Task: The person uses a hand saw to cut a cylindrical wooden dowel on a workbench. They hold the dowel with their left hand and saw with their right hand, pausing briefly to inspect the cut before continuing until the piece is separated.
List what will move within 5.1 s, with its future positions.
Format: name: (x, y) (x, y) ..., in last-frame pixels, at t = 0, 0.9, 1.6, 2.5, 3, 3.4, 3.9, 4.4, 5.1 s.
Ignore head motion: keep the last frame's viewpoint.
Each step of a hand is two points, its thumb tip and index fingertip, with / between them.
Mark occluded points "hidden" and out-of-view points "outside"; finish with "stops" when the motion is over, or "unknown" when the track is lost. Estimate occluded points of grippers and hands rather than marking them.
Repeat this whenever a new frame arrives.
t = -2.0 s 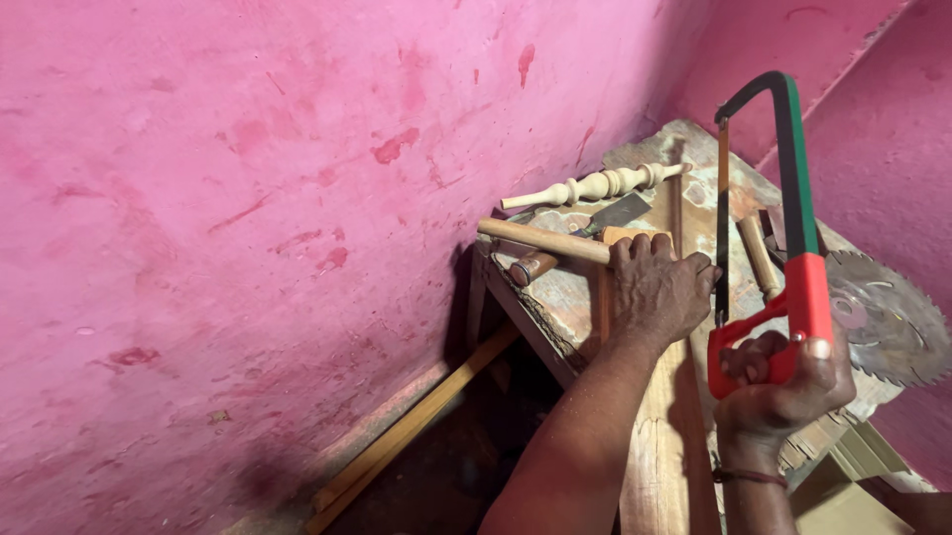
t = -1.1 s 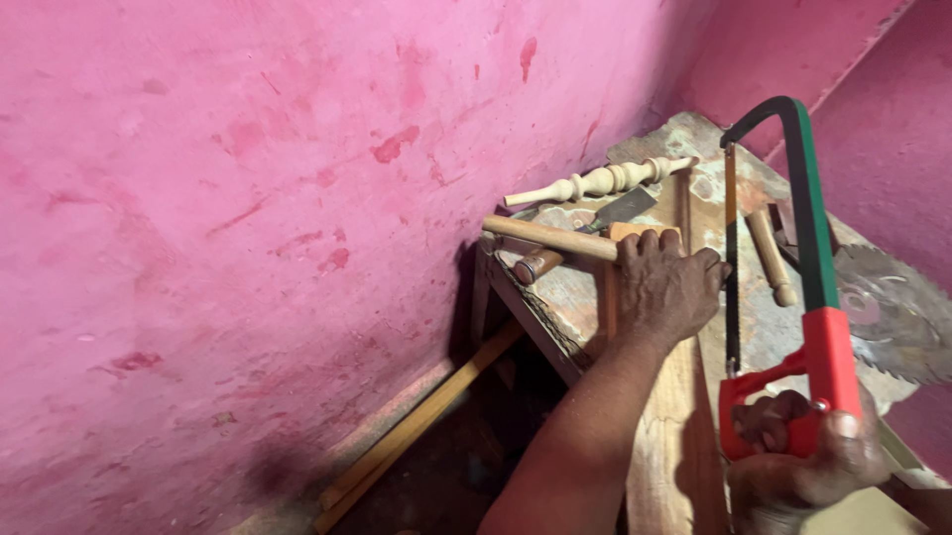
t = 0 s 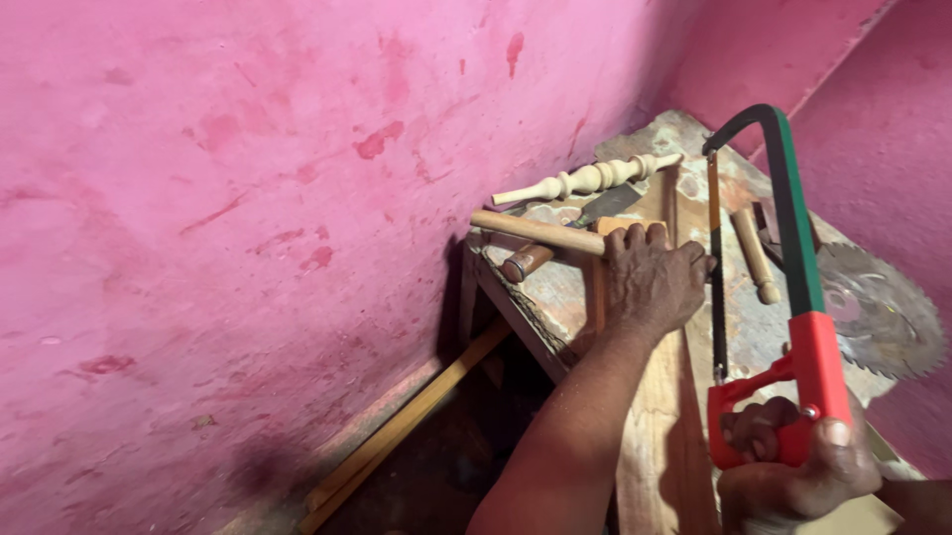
green hacksaw with red handle: (803, 282) (818, 277) (811, 264) (810, 246) (812, 230) (807, 241) (816, 233) (803, 257) (834, 281)
left hand: (709, 256)/(697, 255) (711, 266)/(694, 256) (716, 269)/(700, 262) (715, 268)/(697, 261) (718, 275)/(701, 267) (715, 274)/(700, 266) (705, 278)/(703, 261) (698, 281)/(699, 257) (707, 275)/(706, 265)
right hand: (840, 415)/(796, 359) (858, 420)/(807, 379) (841, 391)/(798, 350) (832, 365)/(792, 327) (836, 343)/(791, 319) (825, 355)/(789, 318) (844, 349)/(794, 322) (824, 385)/(767, 352) (851, 419)/(805, 378)

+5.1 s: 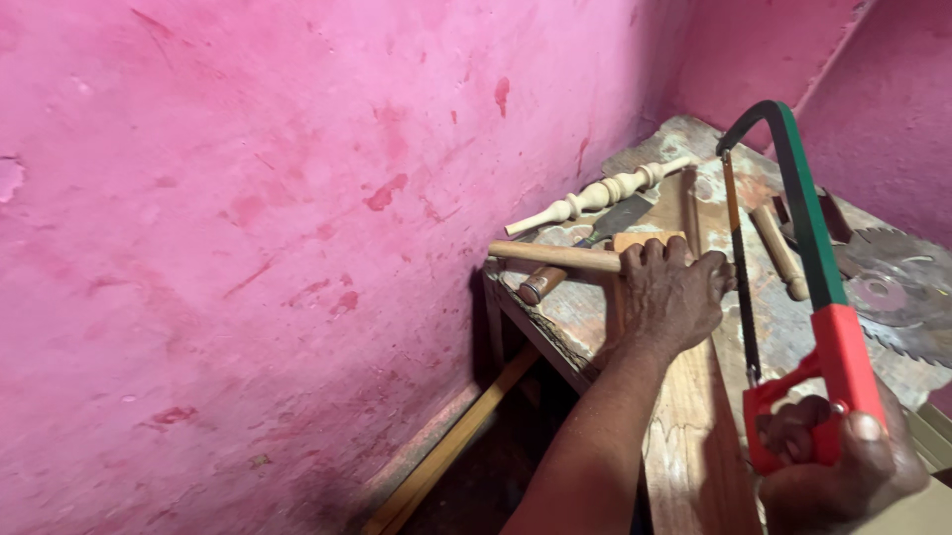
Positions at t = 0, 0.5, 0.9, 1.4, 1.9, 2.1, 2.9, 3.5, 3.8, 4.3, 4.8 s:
green hacksaw with red handle: (823, 278) (798, 244) (903, 267) (875, 295) (858, 289) (853, 280) (814, 293) (805, 275) stops
long plain wooden dowel: (611, 262) (611, 260) (616, 260) (629, 256) (634, 242) (630, 234) (625, 234) (625, 237) (625, 245) (713, 247) (656, 250)
left hand: (719, 281)/(718, 271) (721, 281)/(720, 269) (728, 303)/(718, 260) (722, 301)/(744, 258) (716, 277)/(726, 234) (715, 269)/(702, 232) (728, 242)/(695, 226) (716, 274)/(693, 237) (700, 277)/(689, 238) (670, 242)/(674, 260) (690, 244)/(693, 249)
right hand: (863, 416)/(823, 377) (847, 355)/(804, 322) outside/(917, 398) outside/(913, 391) (945, 397)/(894, 379) (926, 386)/(901, 378) (827, 379)/(860, 393) (708, 282)/(708, 247) (712, 283)/(705, 265) (871, 276)/(828, 269) (836, 280)/(786, 261)

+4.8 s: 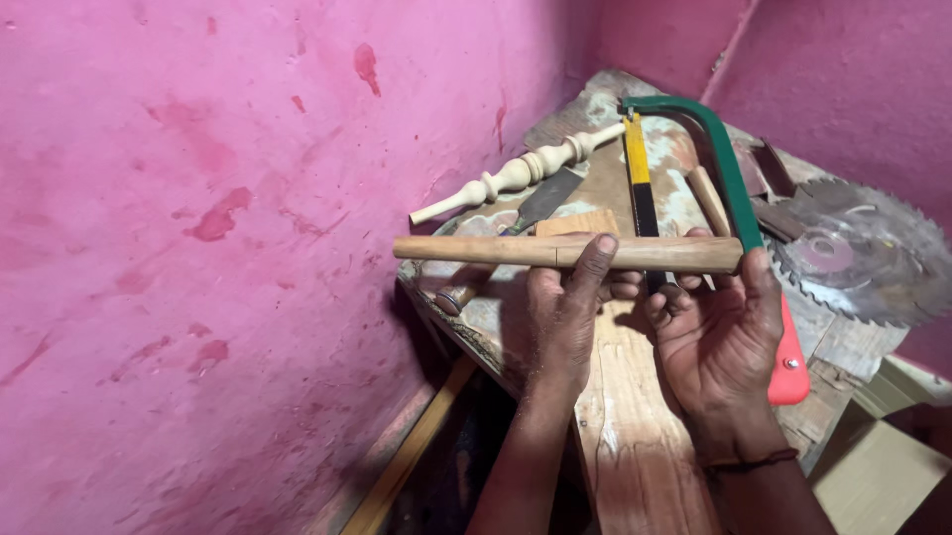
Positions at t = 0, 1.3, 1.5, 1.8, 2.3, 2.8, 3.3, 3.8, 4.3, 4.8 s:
left hand: (601, 243)/(609, 245) (627, 272)/(607, 261) stops
right hand: (765, 262)/(712, 244) (718, 257)/(689, 260) (722, 261)/(691, 263) (714, 268)/(684, 264) (713, 265)/(684, 264) (719, 261)/(686, 262) (718, 261)/(683, 262) (725, 262)/(682, 259) (720, 255)/(660, 248) (724, 256)/(661, 248)

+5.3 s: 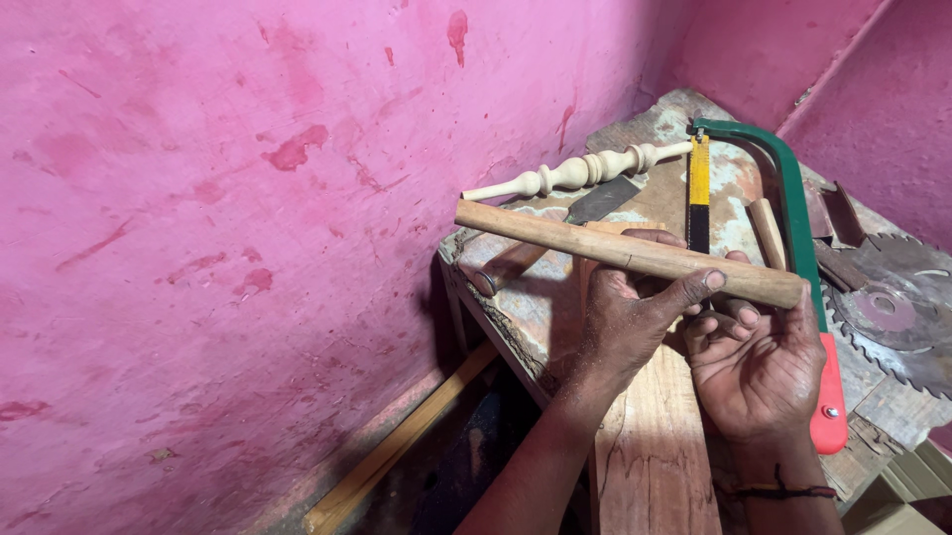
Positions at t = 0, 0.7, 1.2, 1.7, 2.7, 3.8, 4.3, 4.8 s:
long plain wooden dowel: (628, 253) (630, 245) (637, 240) (602, 238) (605, 246) (593, 252) (592, 257) (571, 244)
left hand: (711, 277)/(682, 248) (712, 274)/(670, 229) (711, 273)/(672, 230) (673, 255)/(634, 219) (593, 248)/(602, 225) (574, 252)/(591, 231) (569, 253)/(591, 236) (543, 244)/(586, 240)
right hand: (808, 282)/(739, 261) (806, 281)/(754, 255) (836, 287)/(765, 240) (802, 301)/(793, 298) (723, 308)/(719, 252) (719, 314)/(691, 261) (664, 321)/(680, 258) (615, 307)/(641, 249)

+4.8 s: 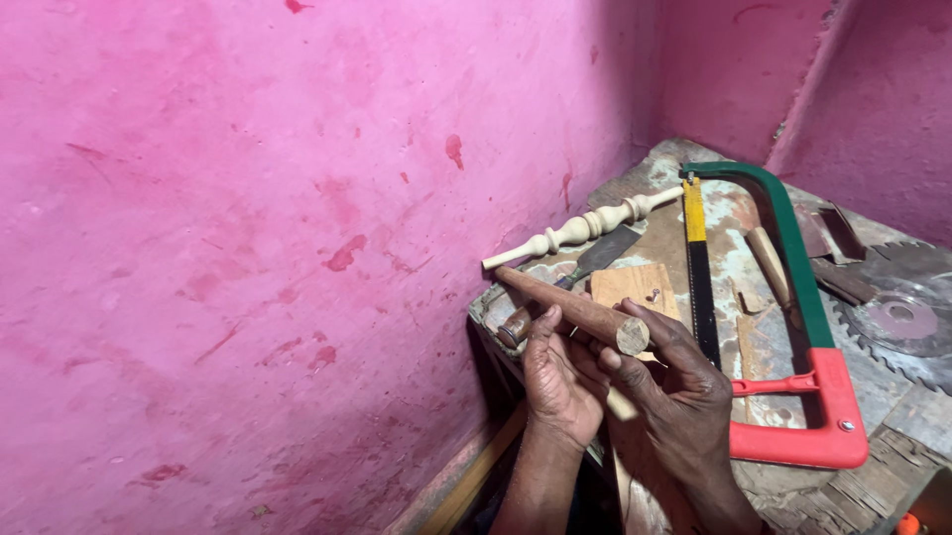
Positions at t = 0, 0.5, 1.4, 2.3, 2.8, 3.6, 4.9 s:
green hacksaw with red handle: (809, 305) (809, 305) (809, 305) (809, 305) (809, 305) (809, 305) (898, 310)
long plain wooden dowel: (571, 306) (580, 314) (640, 315) (661, 318) (679, 325) (703, 306) (693, 314)
left hand: (550, 309)/(590, 299) (554, 318)/(588, 300) (582, 315)/(614, 291) (589, 304)/(595, 303) (602, 302)/(630, 339) (667, 334)/(654, 287) (672, 332)/(666, 299)
right hand: (612, 355)/(626, 304) (625, 367)/(636, 316) (791, 324)/(772, 327) (785, 326)/(773, 325) (776, 327)/(755, 328) (839, 341)/(827, 323) (903, 394)/(896, 386)

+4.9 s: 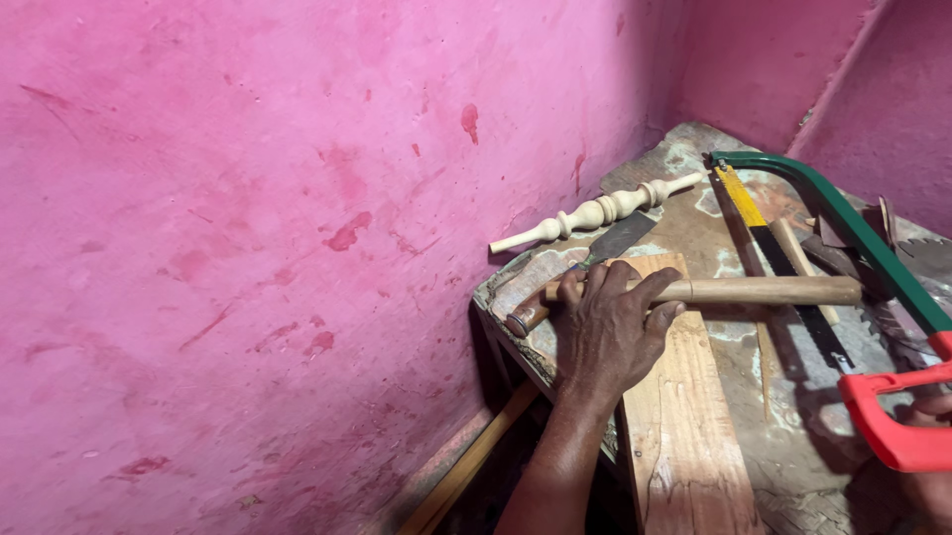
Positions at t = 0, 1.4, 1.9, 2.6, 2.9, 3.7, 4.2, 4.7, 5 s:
green hacksaw with red handle: (909, 291) (791, 239) (742, 252) (731, 255) (699, 272) (667, 309) (659, 330) (638, 341) (632, 344)
long plain wooden dowel: (702, 291) (685, 293) (679, 299) (687, 299) (687, 300) (680, 302) (685, 302) (682, 303) (679, 307)
left hand: (679, 309)/(673, 275) (674, 311)/(662, 279) (670, 308)/(666, 284) (667, 310)/(665, 287) (663, 309)/(663, 288) (662, 301)/(633, 269) (660, 305)/(640, 272) (659, 302)/(643, 271) (658, 307)/(653, 288)
right hand: (902, 376)/(893, 367) (771, 376)/(781, 348) (752, 382)/(763, 352) (768, 390)/(767, 377) (778, 407)/(751, 342) (747, 385)/(746, 318) (751, 394)/(745, 339) (752, 413)/(749, 344) (745, 418)/(746, 354)

